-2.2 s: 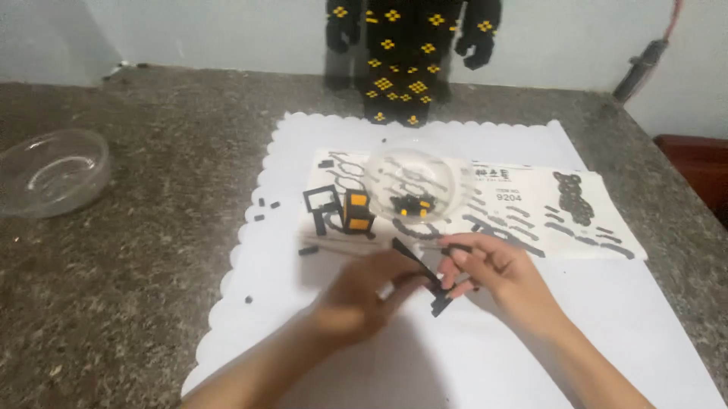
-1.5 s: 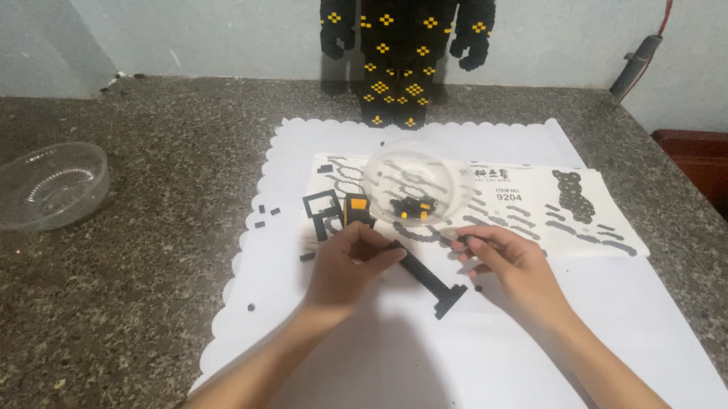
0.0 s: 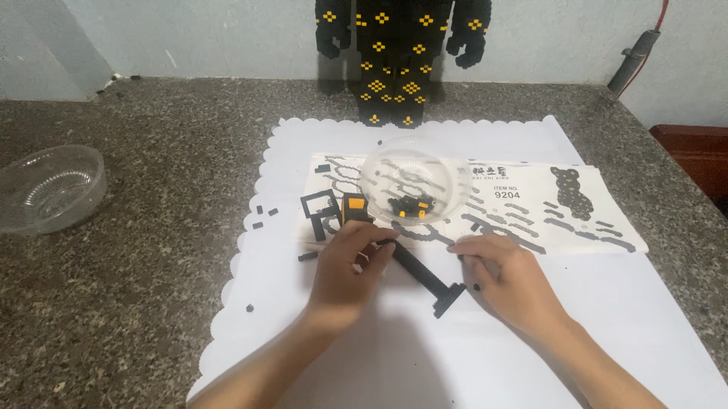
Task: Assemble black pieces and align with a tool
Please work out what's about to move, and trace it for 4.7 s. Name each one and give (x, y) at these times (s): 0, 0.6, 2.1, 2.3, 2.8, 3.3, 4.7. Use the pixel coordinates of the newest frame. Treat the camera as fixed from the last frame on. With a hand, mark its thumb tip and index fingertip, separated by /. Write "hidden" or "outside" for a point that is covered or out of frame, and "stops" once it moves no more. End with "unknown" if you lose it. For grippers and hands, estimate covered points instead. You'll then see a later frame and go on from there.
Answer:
black brick sword: (422, 275) (420, 279) (465, 234) stops
left hand: (389, 248)/(397, 238) (395, 253)/(399, 246) (433, 288)/(429, 265) (436, 285)/(436, 254) (436, 290)/(439, 256) stops
right hand: (472, 259)/(455, 249) (433, 297)/(423, 269) (457, 252)/(444, 239) (458, 253)/(440, 252) (462, 251)/(475, 282) stops

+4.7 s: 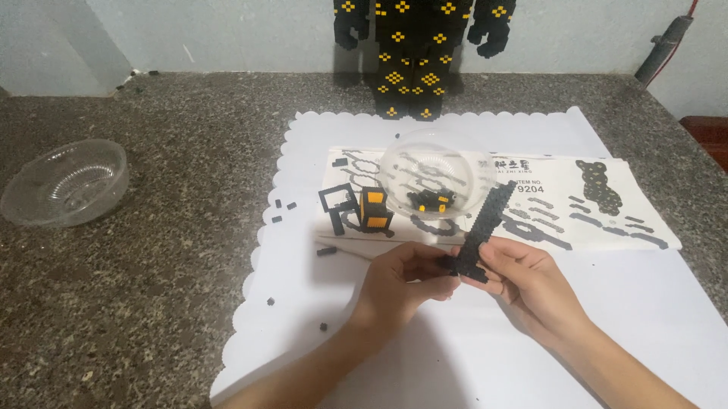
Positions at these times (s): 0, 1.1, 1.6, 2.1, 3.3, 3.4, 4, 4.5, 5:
black brick sword: (482, 231) (480, 234) (475, 236) (463, 243) (452, 263) (453, 264) (444, 276) stops
left hand: (457, 283)/(455, 255) (455, 283)/(447, 266) (457, 285)/(449, 266) (454, 281)/(450, 273) (435, 290)/(439, 277) (437, 292)/(443, 282) (443, 273)/(437, 251) (437, 265)/(444, 256) (442, 261)/(446, 254)
right hand: (484, 248)/(492, 274) (482, 255)/(463, 257) (476, 254)/(473, 281) (471, 258)/(448, 254) (490, 245)/(477, 233) (491, 246)/(477, 232) (457, 277)/(448, 249) (457, 276)/(443, 265) (460, 276)/(444, 268)

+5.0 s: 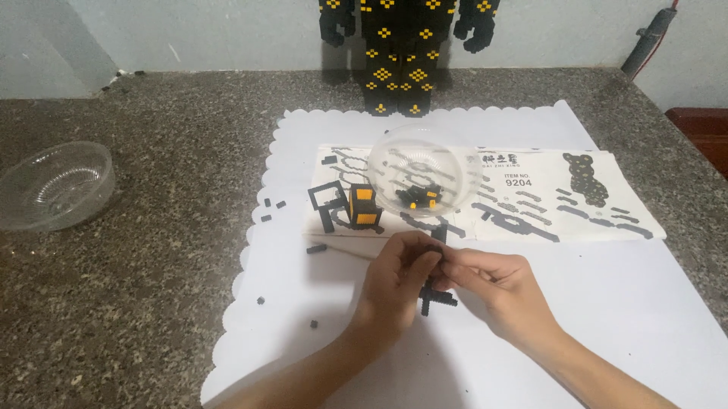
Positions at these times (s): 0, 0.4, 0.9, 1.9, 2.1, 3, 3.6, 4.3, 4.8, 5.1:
black brick sword: (435, 269) (435, 269) (435, 269) (442, 263) (443, 265) (443, 255) (483, 235) (474, 247) stops
thin black brick: hidden (455, 258) (466, 275) (468, 280) hidden hidden (446, 277) hidden hidden hidden
left hand: (431, 256)/(435, 249) (409, 237)/(414, 229) (391, 235)/(403, 227) (416, 269)/(427, 266) (415, 271)/(426, 267) (423, 283)/(437, 288) (400, 246)/(417, 236) (428, 264)/(423, 242) stops
right hand: (449, 271)/(433, 263) (464, 263)/(449, 240) (437, 304)/(432, 239) (440, 297)/(436, 242) (439, 297)/(432, 245) (447, 283)/(432, 258) (463, 252)/(492, 271) (452, 262)/(451, 280) (452, 268)/(442, 268) (451, 266)/(441, 266)

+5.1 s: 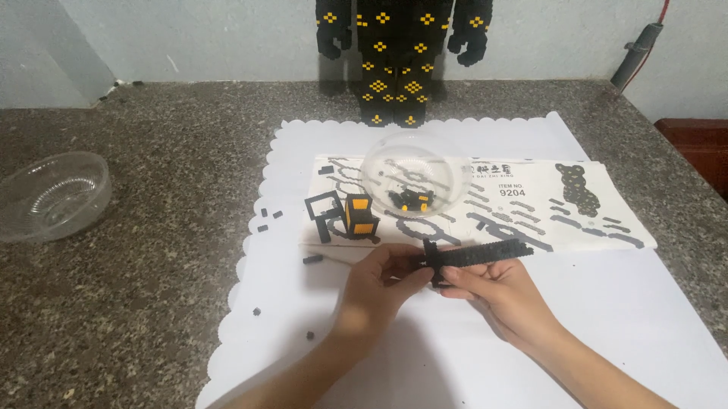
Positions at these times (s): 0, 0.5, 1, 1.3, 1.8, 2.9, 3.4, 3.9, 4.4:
left hand: (427, 273)/(422, 254) (426, 273)/(420, 256) (425, 272)/(422, 256) (426, 272)/(424, 254) (421, 265)/(420, 252) (423, 265)/(406, 257) (422, 264)/(401, 251) (421, 263)/(392, 277) (419, 263)/(379, 277)
right hand: (448, 272)/(438, 272) (449, 274)/(439, 274) (449, 274)/(441, 277) (449, 274)/(439, 276) (449, 274)/(437, 276) (458, 270)/(451, 276) (460, 269)/(451, 281) (462, 270)/(452, 274) (461, 271)/(454, 282)

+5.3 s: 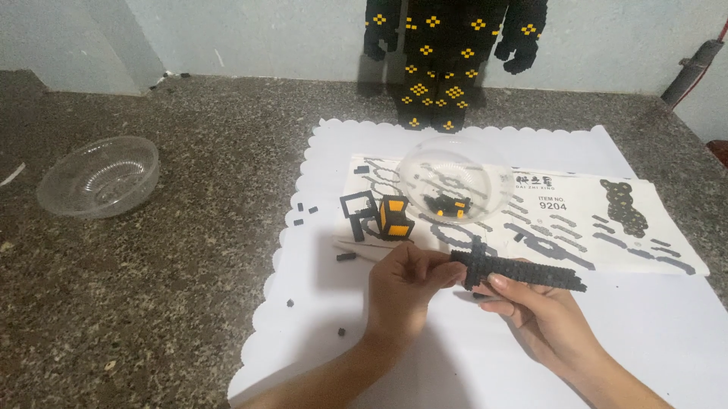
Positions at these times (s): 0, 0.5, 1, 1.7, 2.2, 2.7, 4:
black brick sword: (515, 272) (516, 271) (516, 273) (517, 273) (512, 268) (488, 261) (475, 293)
small white plastic hammer: (362, 257) (362, 257) (362, 257) (362, 257) (362, 257) hidden (434, 272)
thin black brick: hidden (483, 295) hidden hidden hidden (497, 290) hidden
left hand: (459, 270)/(415, 280) (463, 268)/(438, 273) (462, 273)/(462, 255) (464, 276)/(464, 258) (467, 275)/(454, 266) (446, 263)/(440, 257) (427, 270)/(433, 277)
right hand: (498, 283)/(487, 287) (498, 283)/(488, 295) (494, 286)/(482, 298) (493, 286)/(483, 292) (486, 283)/(478, 288) (502, 278)/(482, 265) (482, 291)/(475, 287)

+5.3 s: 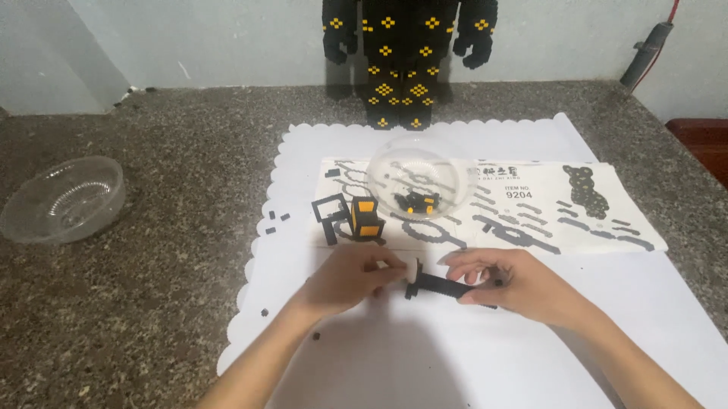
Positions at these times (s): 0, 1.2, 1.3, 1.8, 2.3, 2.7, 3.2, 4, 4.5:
black brick sword: (448, 289) (455, 292) (455, 290) (429, 258) (352, 230) (370, 233) (382, 222) (442, 250) (407, 238)
small white plastic hammer: (398, 268) (369, 264) (369, 264) (369, 264) (369, 264) (369, 264) (369, 264) (369, 264) hidden
thin black brick: hidden hidden hidden hidden (478, 258) (478, 258) (470, 265) (471, 271) (473, 270)
left hand: (399, 270)/(406, 271) (445, 340)/(440, 364) (442, 334)/(438, 355) (398, 264)/(385, 285) (321, 207)/(344, 214) (353, 211)/(339, 221) (338, 194)/(354, 183) (424, 269)/(410, 238) (414, 257)/(410, 238)
right hand: (462, 301)/(447, 268) (478, 275)/(478, 226) (474, 272)/(474, 236) (465, 262)/(457, 246) (486, 239)/(483, 231) (484, 257)/(485, 246) (471, 274)/(466, 255) (487, 253)/(482, 227) (468, 274)/(462, 256)

